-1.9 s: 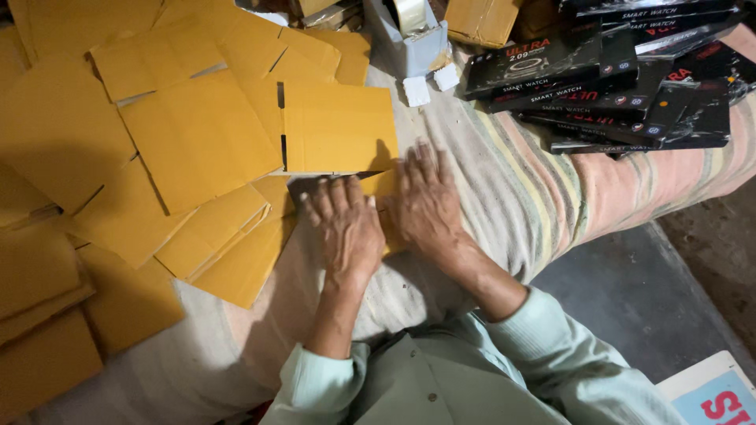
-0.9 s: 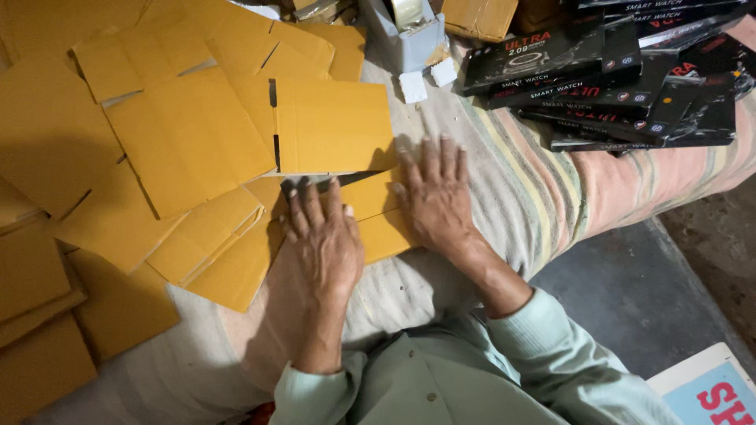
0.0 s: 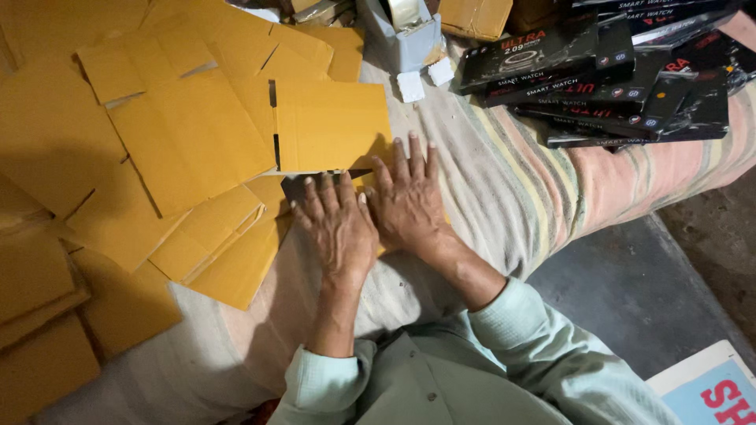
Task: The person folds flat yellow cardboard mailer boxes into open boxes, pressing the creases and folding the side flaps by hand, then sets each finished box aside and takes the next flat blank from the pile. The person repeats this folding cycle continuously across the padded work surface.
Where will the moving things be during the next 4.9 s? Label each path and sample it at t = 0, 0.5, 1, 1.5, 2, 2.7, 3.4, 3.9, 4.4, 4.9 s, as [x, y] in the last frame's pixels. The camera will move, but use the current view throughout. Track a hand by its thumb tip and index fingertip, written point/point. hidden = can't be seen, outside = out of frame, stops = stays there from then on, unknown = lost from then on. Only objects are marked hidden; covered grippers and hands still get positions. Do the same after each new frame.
left hand: [361, 198]/[340, 171] [357, 196]/[343, 185] [349, 184]/[328, 184] [360, 226]/[333, 196] [363, 215]/[343, 187] [364, 208]/[321, 193] [349, 205]/[322, 187] [349, 205]/[324, 190] [353, 206]/[323, 190] [347, 206]/[323, 188]
right hand: [367, 189]/[381, 152] [363, 186]/[380, 170] [372, 175]/[396, 161] [381, 215]/[403, 166] [409, 196]/[407, 157] [395, 196]/[420, 151] [389, 193]/[416, 157] [396, 188]/[414, 155] [390, 192]/[415, 156] [388, 195]/[416, 155]

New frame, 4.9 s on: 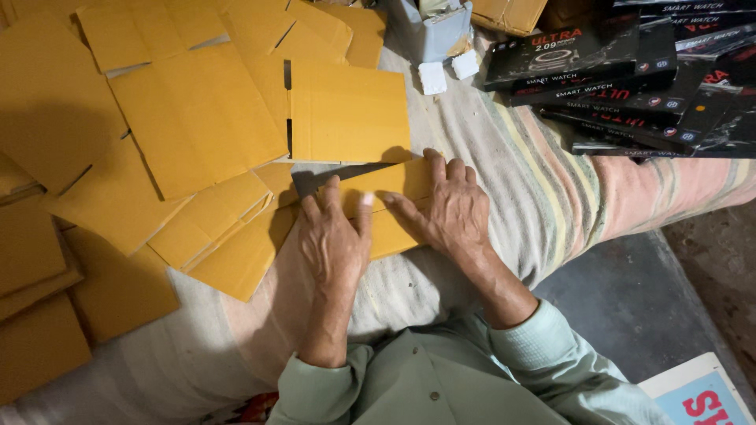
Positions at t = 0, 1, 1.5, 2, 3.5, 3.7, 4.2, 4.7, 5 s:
yellow cardboard box with folded flaps: [383, 209] [385, 207] [379, 167] hidden hidden hidden hidden hidden hidden
flat yellow cardboard blank: [184, 100] [184, 100] [184, 100] [184, 100] [373, 221] [389, 217] [412, 174] [424, 101] [287, 70]
yellow cardboard mailer box with brown interior: hidden hidden hidden hidden [138, 329] [138, 329] [138, 329] [178, 340] [241, 273]
left hand: [357, 198]/[333, 178] [344, 201]/[331, 175] [321, 215]/[322, 205] [291, 179]/[283, 161] [295, 265]/[296, 261] [292, 272]/[278, 266] [165, 317]/[47, 403] [193, 342]/[136, 362] [239, 313]/[219, 290]
right hand: [400, 190]/[432, 150] [420, 189]/[448, 158] [433, 167]/[437, 146] outside [464, 212]/[460, 195] [480, 202]/[474, 188] [498, 183]/[493, 173] [501, 145]/[488, 131] [414, 188]/[392, 186]

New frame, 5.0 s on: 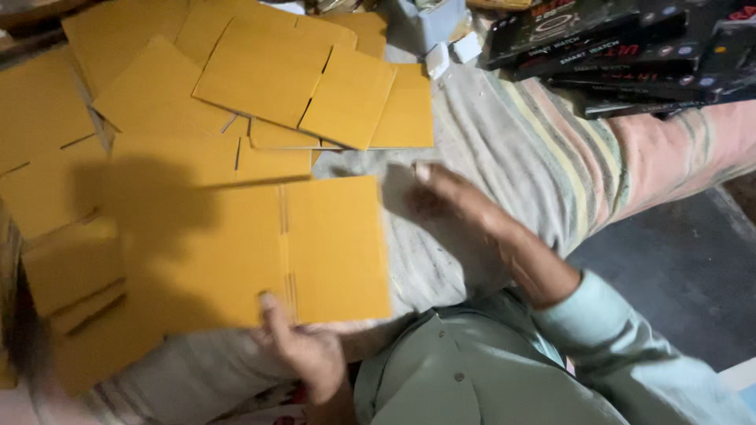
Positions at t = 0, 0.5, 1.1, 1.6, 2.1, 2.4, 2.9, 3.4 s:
yellow cardboard mailer box with brown interior: [254, 254] [399, 211] [391, 178] [399, 181] [413, 167] [410, 187] stops
flat yellow cardboard blank: [207, 163] [207, 163] [233, 233] [233, 222] stops
left hand: [274, 304]/[258, 285] [281, 261]/[278, 231] [325, 220]/[299, 191] [317, 253]/[280, 231] [370, 239]/[326, 195] [369, 288]/[313, 228] [404, 271]/[349, 212] [388, 251]/[375, 220]
right hand: [427, 175]/[408, 176] [492, 172]/[484, 159] [489, 179]/[482, 112] [483, 264]/[509, 140] [479, 238]/[501, 127] [484, 236]/[491, 122] [471, 266]/[453, 202] [462, 226]/[458, 196]

